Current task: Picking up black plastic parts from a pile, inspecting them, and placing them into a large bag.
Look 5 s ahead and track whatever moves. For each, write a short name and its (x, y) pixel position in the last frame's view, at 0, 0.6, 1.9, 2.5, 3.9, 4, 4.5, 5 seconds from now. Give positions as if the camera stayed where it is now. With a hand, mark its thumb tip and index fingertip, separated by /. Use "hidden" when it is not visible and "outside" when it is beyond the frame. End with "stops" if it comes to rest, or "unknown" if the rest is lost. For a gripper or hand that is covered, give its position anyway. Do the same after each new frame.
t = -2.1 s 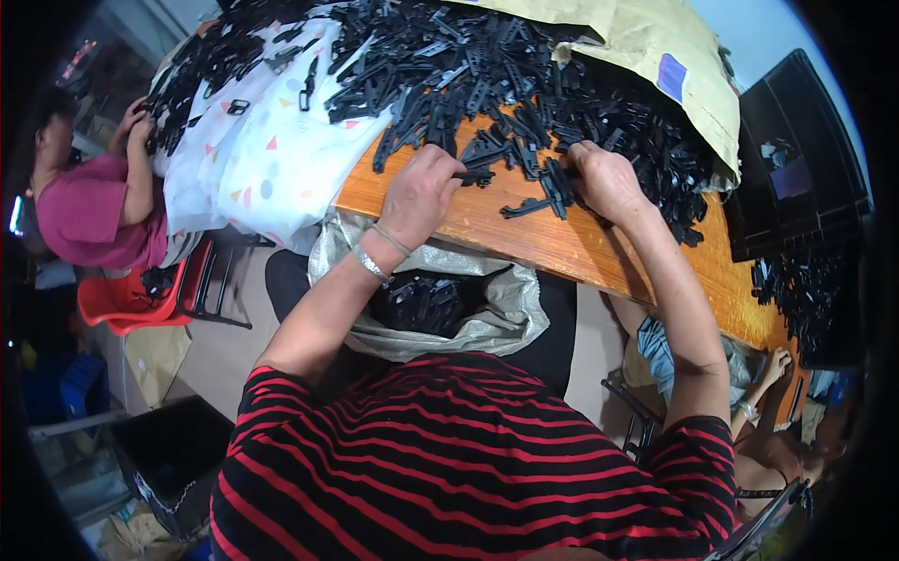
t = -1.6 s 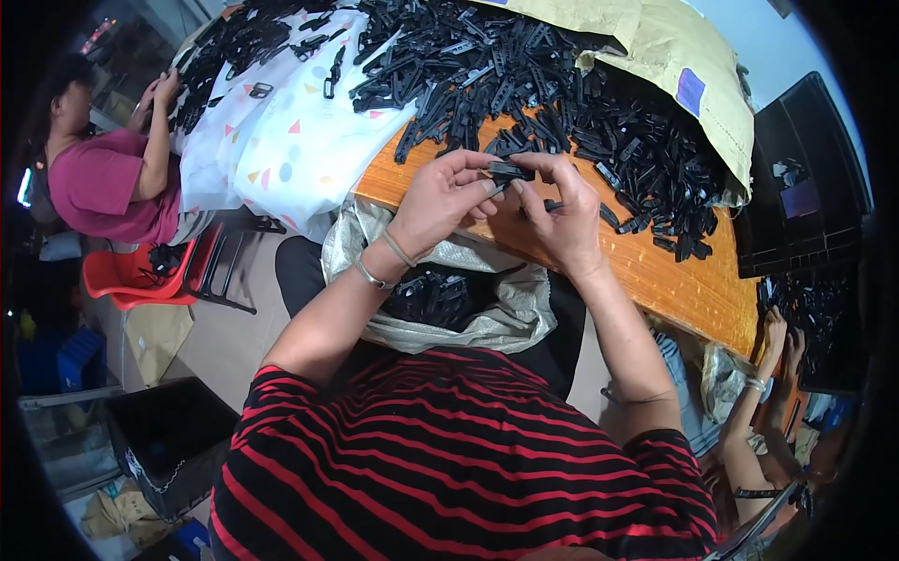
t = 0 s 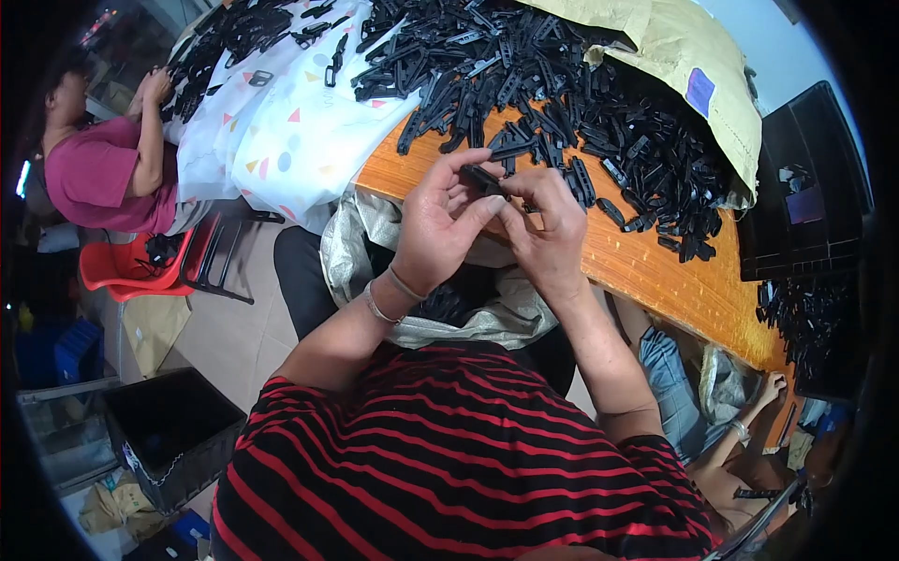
long black plastic part: (531, 208) (531, 208) (531, 208) (556, 196) (557, 211) (557, 214) (537, 200) (512, 199)
short black plastic part: (611, 212) (611, 212) (611, 212) (611, 221) (603, 261) (597, 242) (554, 210) (523, 197)
left hand: (496, 203)/(491, 153) (480, 186)/(479, 152) (465, 235)/(465, 222) (532, 193)/(532, 186) (548, 215)/(548, 196) (547, 213)/(545, 195) (534, 212)/(533, 186) (529, 209)/(525, 189)
right hand: (503, 198)/(511, 186) (500, 192)/(512, 179) (506, 250)/(516, 236) (600, 205)/(605, 193) (606, 267)/(612, 251) (595, 255)/(603, 239) (548, 221)/(559, 208) (514, 218)/(529, 192)

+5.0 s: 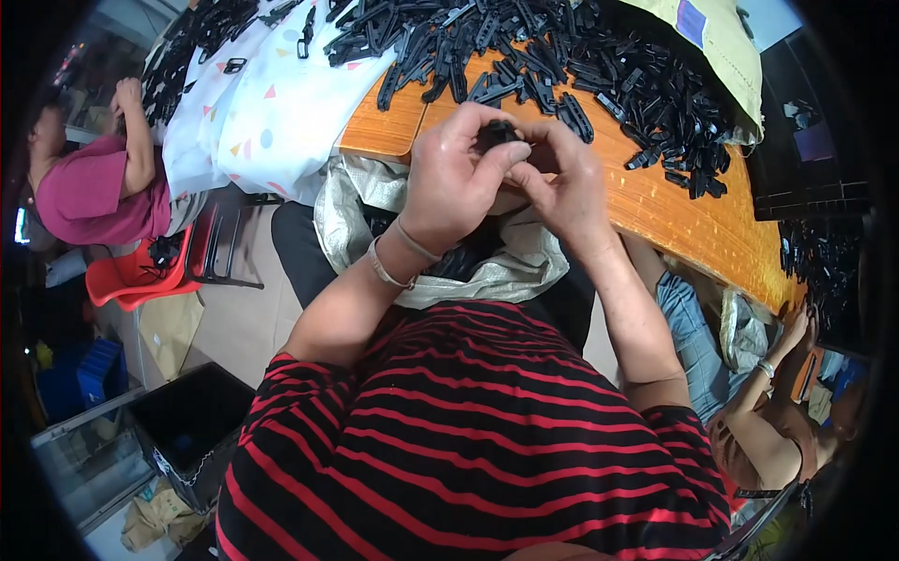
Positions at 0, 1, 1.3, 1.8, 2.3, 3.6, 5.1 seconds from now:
long black plastic part: (569, 121) (568, 137) (568, 139) (553, 151) (540, 132) (518, 158) hidden
short black plastic part: hidden (627, 165) (624, 165) (572, 144) (564, 142) (534, 176) hidden
left hand: (520, 150)/(513, 129) (553, 134)/(565, 123) (557, 141)/(555, 133) (552, 151)/(548, 136) (550, 151)/(553, 116) (535, 162)/(540, 155) (495, 137)/(488, 130)
right hand: (507, 163)/(519, 134) (639, 171)/(635, 154) (625, 175)/(639, 160) (572, 154)/(583, 147) (568, 160)/(576, 143) (512, 194)/(542, 168) (606, 157)/(606, 139)

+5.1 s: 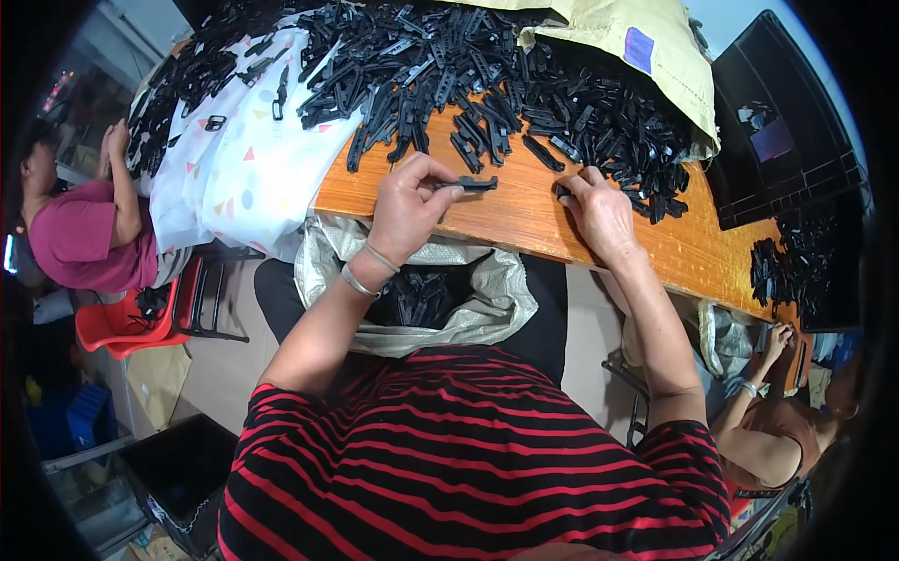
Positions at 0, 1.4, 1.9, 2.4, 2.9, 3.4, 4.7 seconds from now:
long black plastic part: (466, 184) (468, 196) (491, 216) (476, 221) hidden hidden hidden
short black plastic part: (563, 189) (490, 207) (500, 220) (487, 222) hidden hidden hidden
short black plastic part: hidden hidden hidden hidden hidden (592, 178) (485, 196)
left hand: (457, 188)/(449, 183) (471, 202)/(468, 175) (511, 236)/(499, 187) (496, 236)/(488, 205) (438, 265)/(435, 258) (456, 201)/(441, 185) (473, 204)/(473, 171)
right hand: (566, 194)/(564, 177) (495, 217)/(498, 199) (492, 212)/(507, 181) (479, 230)/(490, 207) (444, 290)/(465, 271) (597, 183)/(590, 166) (489, 211)/(489, 191)

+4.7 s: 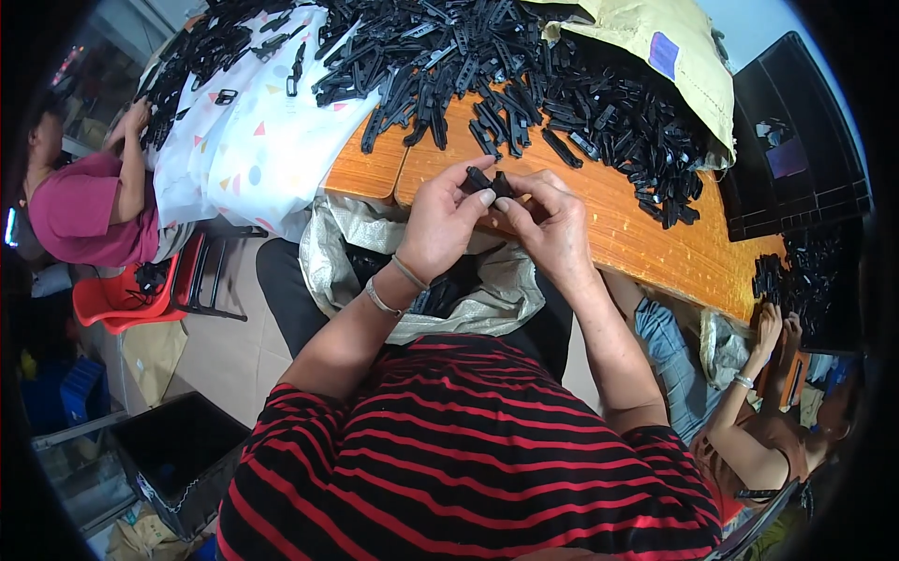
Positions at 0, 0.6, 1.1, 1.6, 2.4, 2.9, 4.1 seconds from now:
long black plastic part: (478, 180) (486, 198) (452, 218) hidden hidden hidden hidden
short black plastic part: (501, 187) (501, 198) (479, 222) hidden hidden hidden hidden
left hand: (489, 194)/(491, 160) (497, 210)/(499, 179) (476, 225)/(475, 207) (393, 247)/(390, 224) (329, 225)/(320, 212) (330, 261)/(329, 255) (296, 209)/(298, 218)
right hand: (505, 202)/(506, 182) (496, 211)/(509, 181) (463, 238)/(486, 215) (413, 300)/(403, 285) (506, 283)/(503, 272) (517, 268)/(513, 265) (539, 270)/(532, 272)

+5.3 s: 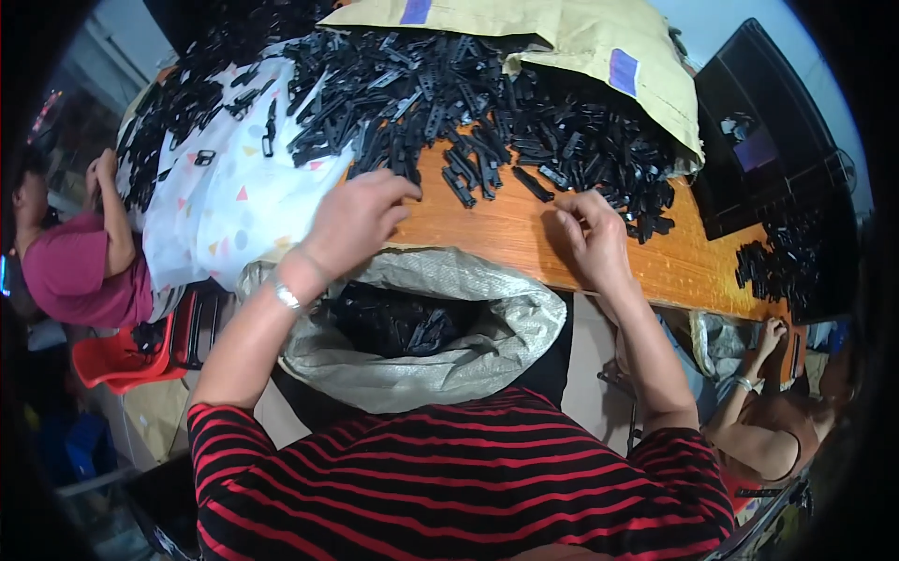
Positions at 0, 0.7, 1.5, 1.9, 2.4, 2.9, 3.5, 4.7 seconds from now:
long black plastic part: (458, 188) (469, 212) (473, 205) (471, 213) (491, 232) (441, 274) hidden hidden
short black plastic part: hidden (548, 180) (504, 209) (502, 219) (510, 230) (475, 282) hidden hidden
short black plastic part: hidden hidden (556, 186) (556, 186) (556, 186) (556, 186) (556, 185) (494, 203)
left hand: (405, 210)/(409, 197) (457, 215)/(458, 202) (481, 209)/(480, 190) (482, 219)/(482, 203) (482, 245)/(485, 215) (447, 283)/(452, 256) (417, 260)/(424, 246) (456, 206)/(464, 184)
right hand: (561, 216)/(562, 207) (553, 186)/(557, 174) (499, 215)/(503, 199) (495, 229)/(501, 210) (484, 243)/(504, 218) (446, 303)/(469, 274) (549, 193)/(550, 181) (490, 212)/(498, 188)

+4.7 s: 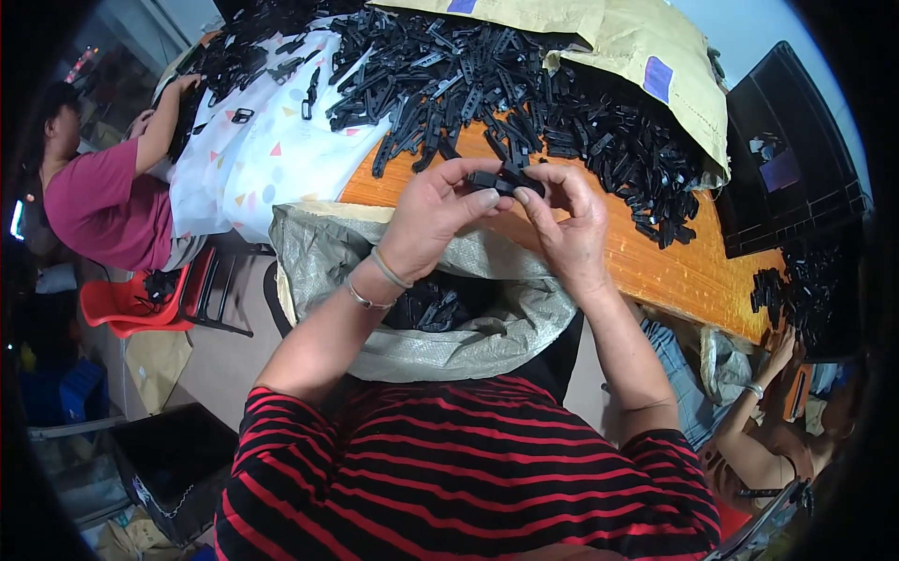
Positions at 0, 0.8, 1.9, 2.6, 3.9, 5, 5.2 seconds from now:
long black plastic part: (487, 181) (484, 186) (476, 208) hidden hidden hidden hidden
short black plastic part: (524, 181) (519, 190) (491, 210) hidden hidden hidden hidden
short black plastic part: hidden hidden hidden hidden (586, 207) (540, 191) (536, 202)
left hand: (487, 182)/(497, 163) (487, 196)/(493, 172) (493, 220)/(488, 192) (473, 218)/(477, 198) (508, 185)/(502, 172) (534, 204)/(534, 172) (541, 211)/(539, 175)
right hand: (519, 193)/(529, 170) (513, 202)/(525, 183) (484, 224)/(496, 191) (592, 194)/(599, 190) (582, 213)/(597, 203) (538, 207)/(546, 192) (536, 211)/(549, 189)

